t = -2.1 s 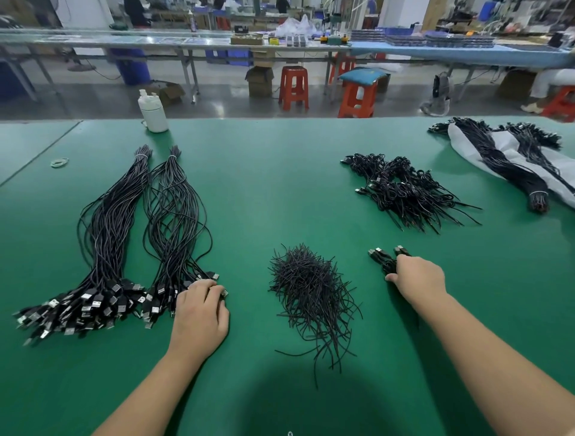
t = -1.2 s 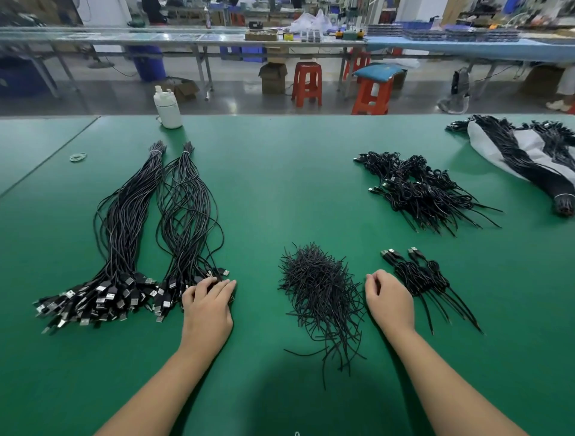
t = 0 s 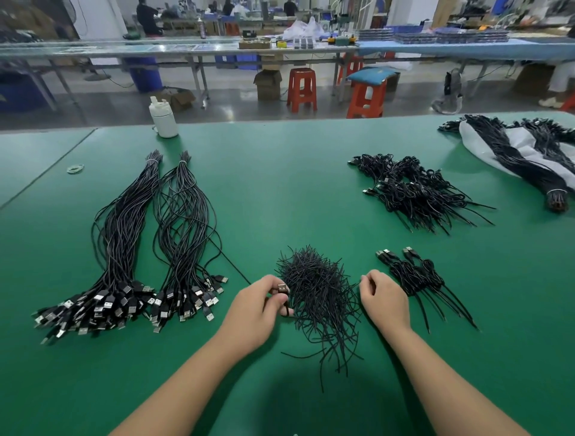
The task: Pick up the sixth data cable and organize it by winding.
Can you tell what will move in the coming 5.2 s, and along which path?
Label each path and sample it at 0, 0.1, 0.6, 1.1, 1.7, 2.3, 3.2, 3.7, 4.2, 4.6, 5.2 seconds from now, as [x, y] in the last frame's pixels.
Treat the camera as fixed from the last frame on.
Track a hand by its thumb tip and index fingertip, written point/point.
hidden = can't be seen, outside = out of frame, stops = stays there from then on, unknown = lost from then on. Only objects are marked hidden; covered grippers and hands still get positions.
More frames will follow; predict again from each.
black USB data cable: [247, 280] [247, 293] [289, 267] [275, 272] [261, 288] [282, 275] [282, 282] [270, 268] [258, 272] [269, 277] [274, 299]
left hand: [281, 294]/[286, 297] [288, 298]/[293, 303] [284, 251]/[290, 245] [282, 266]/[314, 265] [265, 291]/[279, 304] [281, 283]/[288, 313] [282, 290]/[282, 319] [269, 271]/[270, 284] [249, 248]/[266, 254] [263, 252]/[277, 261] [286, 278]/[293, 299]
right hand: [366, 279]/[368, 293] [369, 278]/[367, 287] [305, 271]/[297, 292] [283, 285]/[279, 308] [277, 282]/[279, 305] [306, 265]/[313, 291] [292, 261]/[291, 281] [284, 264]/[275, 278] [270, 293]/[264, 307] [263, 298]/[267, 264] [265, 317]/[280, 306]

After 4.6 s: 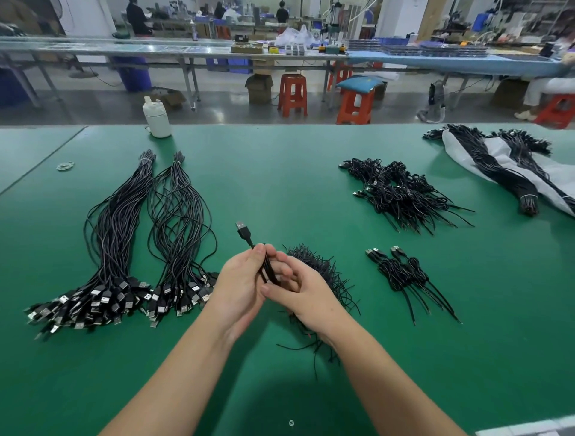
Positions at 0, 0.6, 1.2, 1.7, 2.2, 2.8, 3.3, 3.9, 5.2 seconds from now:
black USB data cable: [268, 270] [273, 289] [277, 286] [279, 284] [285, 289] [294, 282] [316, 272] [280, 291] [278, 299]
black twist tie: [296, 348] [296, 348] [296, 348] [296, 348] [296, 348] [296, 348] [301, 344] [267, 293] [275, 298]
left hand: [263, 246]/[276, 254] [285, 269]/[292, 288] [281, 279]/[295, 295] [284, 278]/[267, 274] [287, 271]/[276, 279] [295, 270]/[286, 276] [293, 339]/[289, 342] [271, 294]/[275, 297] [269, 290]/[276, 294]
right hand: [262, 289]/[266, 258] [264, 307]/[278, 297] [272, 302]/[282, 294] [279, 289]/[282, 287] [273, 292]/[261, 268] [295, 281]/[295, 295] [316, 275]/[319, 295] [282, 298]/[279, 311] [278, 299]/[277, 315]

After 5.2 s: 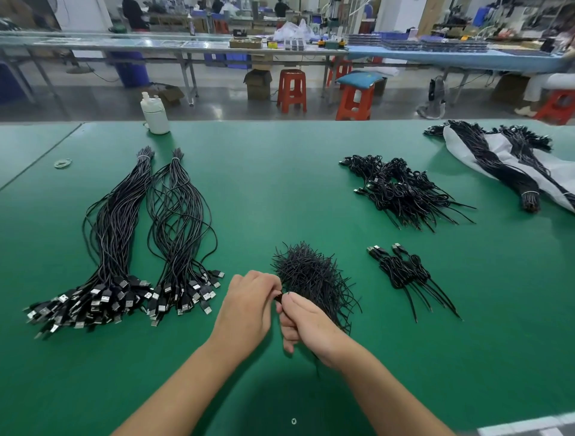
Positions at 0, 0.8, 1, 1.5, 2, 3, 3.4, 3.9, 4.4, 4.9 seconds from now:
black USB data cable: [280, 298] [284, 301] [287, 300] [284, 304] [259, 275] [284, 284] [284, 292] [284, 287] [289, 293] [292, 297]
black twist tie: [278, 297] [283, 299] [287, 296] [283, 302] [255, 277] [276, 281] [281, 283] [281, 282] [278, 277] [292, 282]
left hand: [271, 289]/[278, 292] [282, 288]/[281, 302] [290, 297]/[289, 297] [287, 304]/[284, 307] [251, 281]/[252, 281] [271, 284]/[271, 288] [275, 290]/[275, 291] [277, 286]/[275, 291] [275, 282]/[273, 287] [273, 295]/[283, 291]
right hand: [280, 297]/[279, 314] [284, 301]/[286, 302] [291, 303]/[285, 300] [285, 305]/[283, 302] [285, 298]/[282, 279] [284, 287]/[277, 281] [286, 281]/[282, 279] [282, 284]/[284, 290] [285, 293]/[275, 276] [290, 282]/[282, 299]

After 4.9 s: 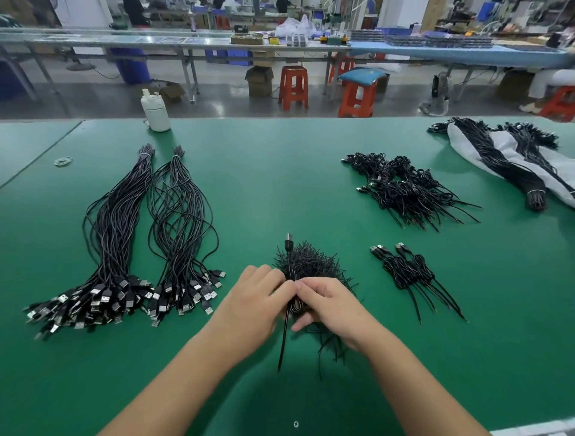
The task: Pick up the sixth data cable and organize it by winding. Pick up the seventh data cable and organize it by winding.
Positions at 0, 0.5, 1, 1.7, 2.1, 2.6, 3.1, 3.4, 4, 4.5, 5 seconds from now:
black USB data cable: [294, 298] [360, 269] [382, 264] stops
black USB data cable: hidden hidden hidden hidden hidden [223, 272] [222, 272] [210, 262] [224, 279] [289, 258] [273, 270]
left hand: [274, 297]/[285, 293] [246, 297]/[247, 292] [238, 295]/[238, 294] [230, 282]/[231, 267] [219, 277]/[225, 272] [259, 288]/[254, 291] [253, 308]/[250, 293] [241, 286]/[239, 275] [260, 283]/[263, 288] [290, 261]/[291, 261] [281, 256]/[305, 250]
right hand: [292, 283]/[284, 301] [359, 267]/[362, 285] [378, 265]/[391, 262] [357, 267]/[355, 274] [357, 268]/[355, 275] [357, 268]/[356, 276] [357, 269]/[356, 278] [357, 269]/[355, 277] [359, 269]/[356, 278] [293, 261]/[275, 278] [278, 269]/[273, 296]

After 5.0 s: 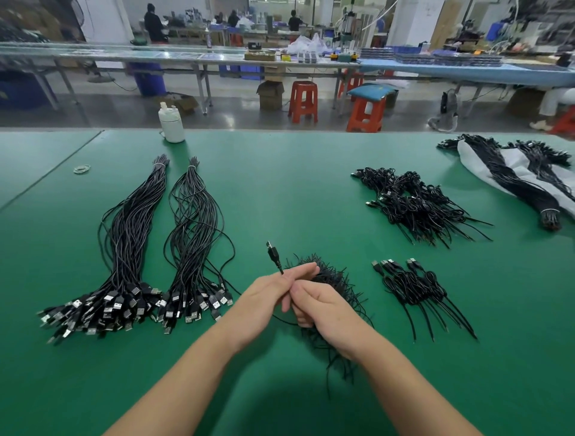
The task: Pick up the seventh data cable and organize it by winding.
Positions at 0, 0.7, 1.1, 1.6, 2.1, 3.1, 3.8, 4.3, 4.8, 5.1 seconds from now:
black USB data cable: [285, 283] [266, 295] [271, 307] [259, 305] [273, 313] [259, 290] [253, 285] [269, 301] [279, 312] [298, 307]
left hand: [293, 269]/[317, 265] [244, 235]/[275, 246] [278, 309]/[278, 333] [244, 263]/[263, 260] [259, 321]/[262, 346] [256, 278]/[272, 279] [252, 262]/[271, 264] [280, 278]/[286, 296] [297, 298]/[307, 325] [283, 297]/[294, 315]
right hand: [290, 283]/[285, 310] [281, 290]/[291, 317] [273, 298]/[281, 319] [262, 305]/[270, 331] [284, 283]/[289, 305] [268, 294]/[270, 313] [271, 308]/[266, 321] [261, 318]/[262, 297] [268, 335]/[277, 315] [295, 322]/[293, 309]

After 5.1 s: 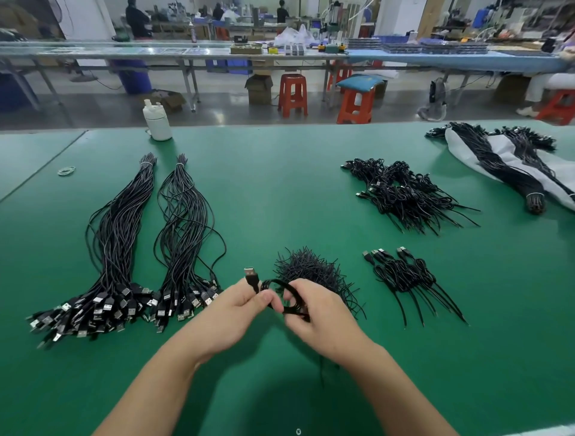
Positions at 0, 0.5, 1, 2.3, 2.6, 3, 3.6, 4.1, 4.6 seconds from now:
black USB data cable: [287, 298] [279, 291] [282, 304] [339, 287] [328, 286] [291, 292] [297, 293] [291, 306] [282, 319]
black twist tie: hidden hidden hidden [306, 342] [304, 346] [277, 291] [293, 301] [291, 302] [282, 316]
left hand: [272, 290]/[283, 307] [275, 274]/[261, 276] [283, 294]/[276, 300] [297, 330]/[289, 329] [290, 331]/[285, 332] [275, 292]/[279, 299] [287, 302]/[282, 309] [283, 295]/[286, 300] [281, 309]/[280, 317]
right hand: [286, 313]/[283, 301] [276, 298]/[284, 302] [274, 312]/[262, 298] [339, 290]/[338, 307] [328, 288]/[329, 306] [293, 300]/[291, 311] [297, 296]/[303, 313] [285, 309]/[291, 322] [280, 327]/[290, 324]

